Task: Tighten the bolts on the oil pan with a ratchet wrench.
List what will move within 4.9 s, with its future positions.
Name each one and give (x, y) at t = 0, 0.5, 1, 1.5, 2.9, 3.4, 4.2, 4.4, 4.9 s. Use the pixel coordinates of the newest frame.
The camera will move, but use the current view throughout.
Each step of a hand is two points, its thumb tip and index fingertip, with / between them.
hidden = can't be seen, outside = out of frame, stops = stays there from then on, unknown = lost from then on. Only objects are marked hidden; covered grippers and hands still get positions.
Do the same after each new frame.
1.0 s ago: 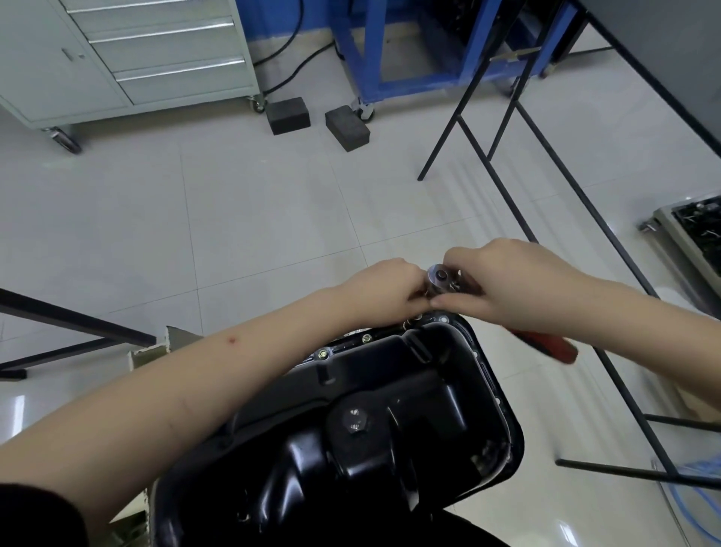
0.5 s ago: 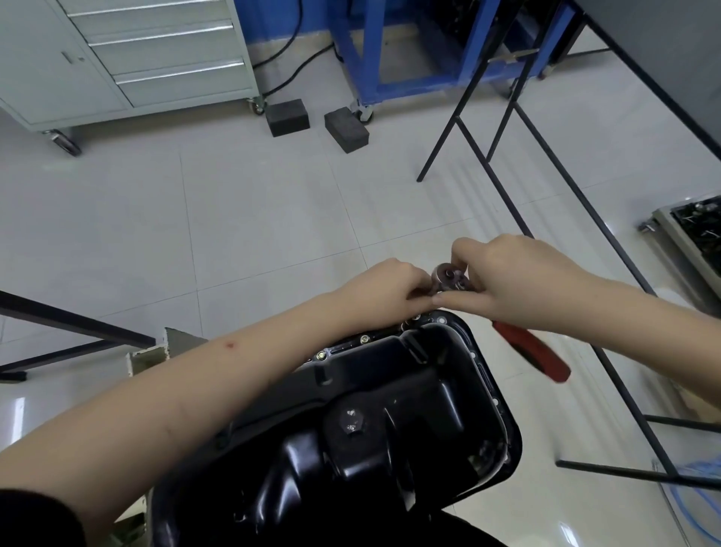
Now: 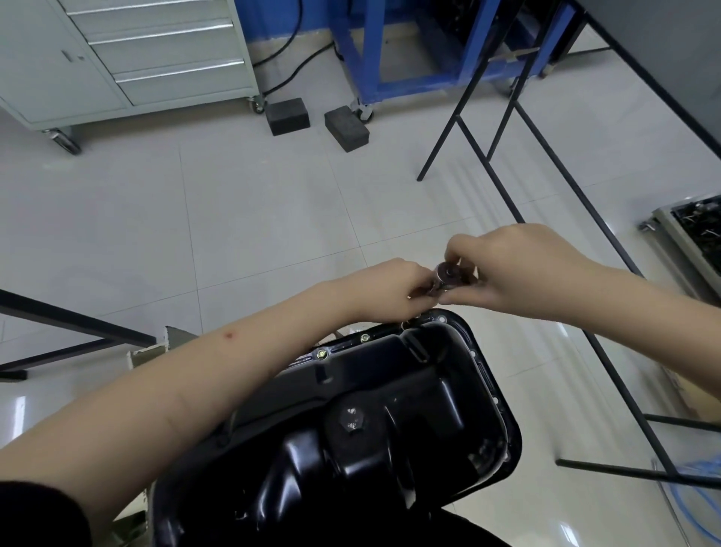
red-handled ratchet wrench: (473, 274) (467, 232) (466, 288) (461, 271) (475, 280) (451, 264) (454, 263) (452, 253) (463, 243)
left hand: (434, 296)/(420, 303) (441, 299)/(426, 302) (435, 296)/(410, 303) (435, 300)/(415, 308) (430, 302)/(417, 312) (433, 298)/(419, 308) (433, 304)/(422, 312) (432, 307)/(428, 307) (473, 270)/(463, 292)
right hand: (430, 289)/(446, 258) (449, 289)/(439, 279) (419, 289)/(459, 276) (427, 293)/(432, 264) (417, 294)/(467, 276) (435, 299)/(420, 270) (441, 277)/(444, 269) (437, 283)/(470, 253) (458, 272)/(451, 263)

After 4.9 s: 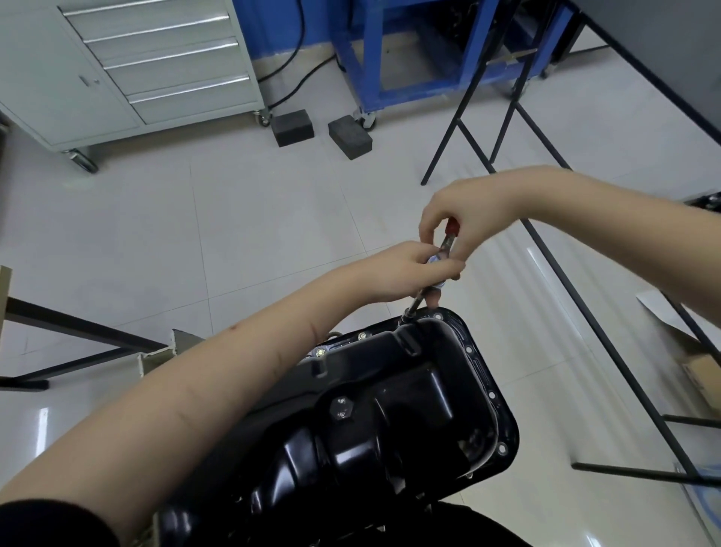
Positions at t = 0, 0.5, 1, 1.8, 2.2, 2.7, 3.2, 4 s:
red-handled ratchet wrench: (448, 239) (456, 247) (461, 250) (484, 177) (443, 297) (414, 365) (282, 360) (127, 439)
chrome extension bar with socket: (418, 300) (415, 302) (419, 298) (409, 223) (335, 275) (231, 363) (223, 367) (88, 438)
left hand: (459, 265)/(449, 286) (446, 274)/(445, 279) (419, 260)/(438, 279) (409, 235)/(409, 262) (329, 278)/(324, 324) (244, 361)/(243, 408) (238, 340)/(281, 335) (128, 408)/(149, 395)
right hand: (445, 267)/(439, 259) (441, 261)/(479, 238) (445, 258)/(473, 247) (452, 191)/(483, 204) (396, 212)/(381, 272) (353, 252)/(360, 325) (255, 298)/(233, 322) (261, 362)/(257, 403)

